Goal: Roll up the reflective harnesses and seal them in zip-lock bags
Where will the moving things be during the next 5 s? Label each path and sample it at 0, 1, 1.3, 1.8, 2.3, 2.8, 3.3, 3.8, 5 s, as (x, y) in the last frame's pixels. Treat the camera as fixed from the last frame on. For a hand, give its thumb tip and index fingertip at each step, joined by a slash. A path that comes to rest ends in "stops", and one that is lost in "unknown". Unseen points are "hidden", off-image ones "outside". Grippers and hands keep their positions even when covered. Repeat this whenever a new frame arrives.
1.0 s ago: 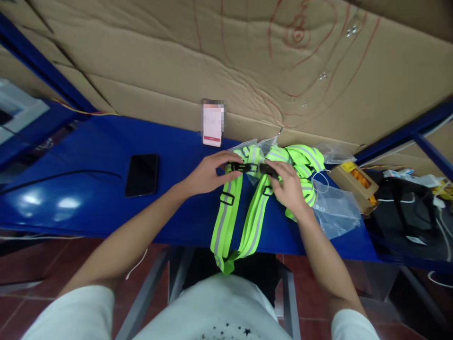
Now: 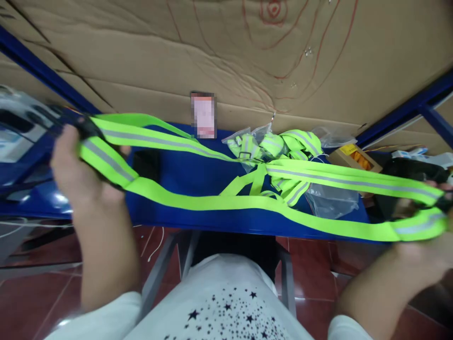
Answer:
neon green reflective harness: (258, 181) (264, 184) (252, 190) (234, 196) (235, 151) (257, 135) (250, 131) (245, 137) (248, 131)
left hand: (77, 130)/(93, 124) (241, 197)/(260, 181) (234, 201)/(249, 185) (215, 200)/(229, 186) unknown
right hand: (438, 204)/(429, 189) (281, 207)/(269, 188) (272, 207)/(256, 187) (235, 228)/(245, 174) (268, 163)/(268, 81) (264, 115)/(267, 83) (263, 112)/(256, 85) (251, 127)/(253, 94) (252, 116)/(252, 103)

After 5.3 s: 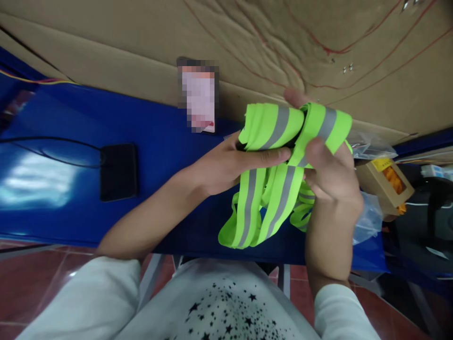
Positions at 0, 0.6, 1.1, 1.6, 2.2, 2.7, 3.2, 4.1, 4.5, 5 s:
neon green reflective harness: (282, 156) (284, 176) (277, 162) (276, 165) (272, 145) (280, 148) (284, 151) (268, 133) (279, 124) (297, 132)
left hand: (301, 152)/(297, 141) (295, 158)/(313, 178) (283, 177)/(294, 155) (293, 147)/(303, 160) (277, 159)/(286, 137) (292, 165)/(284, 139) (280, 115)/(293, 137) unknown
right hand: (298, 148)/(285, 101) (301, 181)/(296, 134) (278, 180)/(272, 138) (296, 171)/(284, 133) (275, 158)/(282, 122) (280, 153)/(290, 122) (298, 147)/(291, 123) (270, 151)/(279, 101) (276, 133)/(286, 113) (300, 143)/(308, 118)

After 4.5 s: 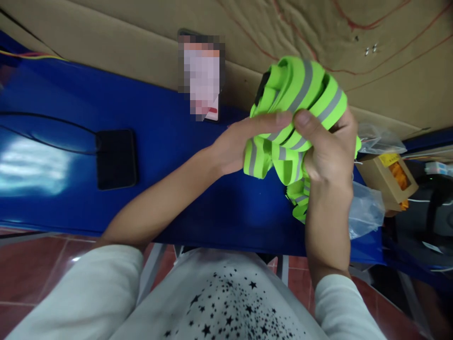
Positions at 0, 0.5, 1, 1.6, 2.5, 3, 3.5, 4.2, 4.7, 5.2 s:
neon green reflective harness: (296, 109) (319, 117) (290, 126) (270, 152) (219, 161) (233, 170) (238, 178) (241, 184) (238, 175) (240, 171)
clear zip-lock bag: (366, 210) (366, 210) (366, 210) (366, 210) (366, 210) (358, 210) (364, 211) (280, 158) (278, 166) (277, 176)
left hand: (294, 117)/(303, 117) (285, 84)/(320, 111) (295, 149)/(295, 130) (284, 169)/(280, 136) (233, 167)/(232, 154) (240, 178)/(247, 160) (244, 189)/(252, 169) (248, 191)/(255, 174) (248, 182)/(249, 166) (246, 181)/(248, 170)
right hand: (293, 118)/(303, 97) (320, 130)/(337, 99) unknown

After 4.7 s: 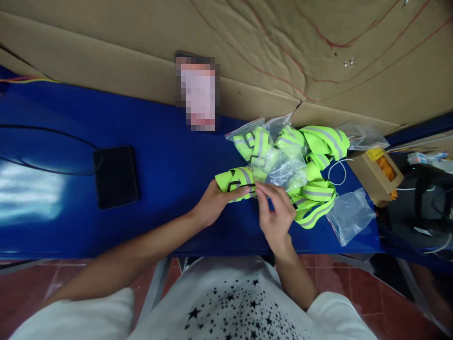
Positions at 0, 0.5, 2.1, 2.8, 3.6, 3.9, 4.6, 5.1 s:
neon green reflective harness: (241, 182) (242, 179) (244, 214) (264, 203) (260, 203) (251, 213) (244, 215) (242, 212)
clear zip-lock bag: (280, 172) (280, 181) (263, 211) (265, 209) (256, 207) (254, 212) (248, 212) (246, 207)
left hand: (252, 189)/(250, 173) (249, 188)/(250, 176) (245, 180)/(263, 207) (249, 192)/(258, 190) (250, 230)/(263, 189) (259, 236)/(269, 196) (252, 212)/(261, 196) (247, 192)/(257, 191)
right hand: (263, 193)/(258, 184) (250, 203)/(244, 194) (237, 222)/(237, 203) (249, 209)/(267, 187) (261, 221)/(273, 184) (260, 240)/(254, 208) (276, 228)/(278, 225) (280, 208)/(287, 215)

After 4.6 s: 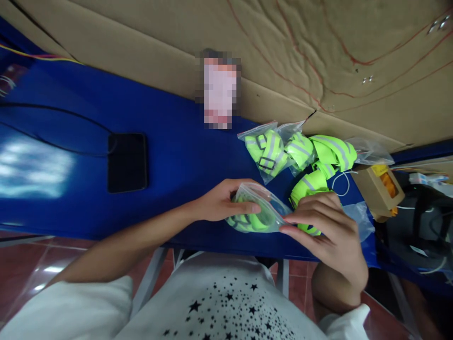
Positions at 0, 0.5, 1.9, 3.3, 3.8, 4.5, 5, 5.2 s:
neon green reflective harness: (253, 212) (250, 210) (246, 210) (244, 222) stops
clear zip-lock bag: (258, 210) (255, 205) (250, 204) (247, 218) stops
left hand: (261, 210)/(270, 196) (258, 191)/(266, 191) (255, 179)/(263, 179) (260, 195)/(266, 195) (256, 191)/(258, 193) (255, 189)/(255, 191) (257, 191)/(258, 190) (256, 189)/(259, 190)
right hand: (283, 229)/(287, 226) (287, 211)/(293, 218) (280, 206)/(282, 209) (262, 202)/(259, 205) (261, 199)/(261, 198) stops

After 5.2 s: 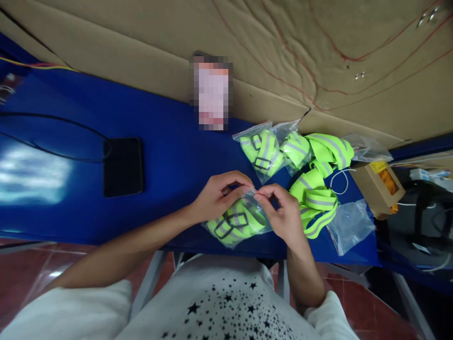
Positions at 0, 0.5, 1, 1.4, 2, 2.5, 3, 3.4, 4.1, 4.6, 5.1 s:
neon green reflective harness: (236, 222) (237, 215) (237, 217) (237, 217) (234, 226) (233, 224) (236, 222) (232, 222) (267, 221) (294, 174) (295, 182)
clear zip-lock bag: (239, 218) (240, 211) (240, 213) (240, 213) (237, 222) (237, 220) (239, 219) (234, 220) (272, 221) (299, 172) (295, 178)
neon green reflective harness: (314, 200) (314, 200) (314, 200) (314, 200) (314, 200) (314, 200) (314, 200) (314, 200) (314, 200) (306, 202) (278, 237)
left hand: (250, 190)/(253, 190) (245, 182)/(248, 182) (245, 182)/(249, 184) (246, 185)/(250, 185) (251, 197)/(255, 195) (250, 191)/(255, 189) (253, 191)/(258, 190) (249, 190)/(252, 191) (258, 228)/(264, 192) (289, 191)/(286, 159) (277, 220)/(277, 213)
right hand: (257, 197)/(257, 198) (265, 201)/(267, 203) (262, 201)/(264, 204) (258, 199)/(260, 200) (254, 198)/(256, 202) (261, 204)/(259, 202) (259, 195)/(257, 196) (254, 196)/(250, 196) (300, 226)/(296, 222) (305, 217)/(313, 199) (267, 258)/(278, 234)

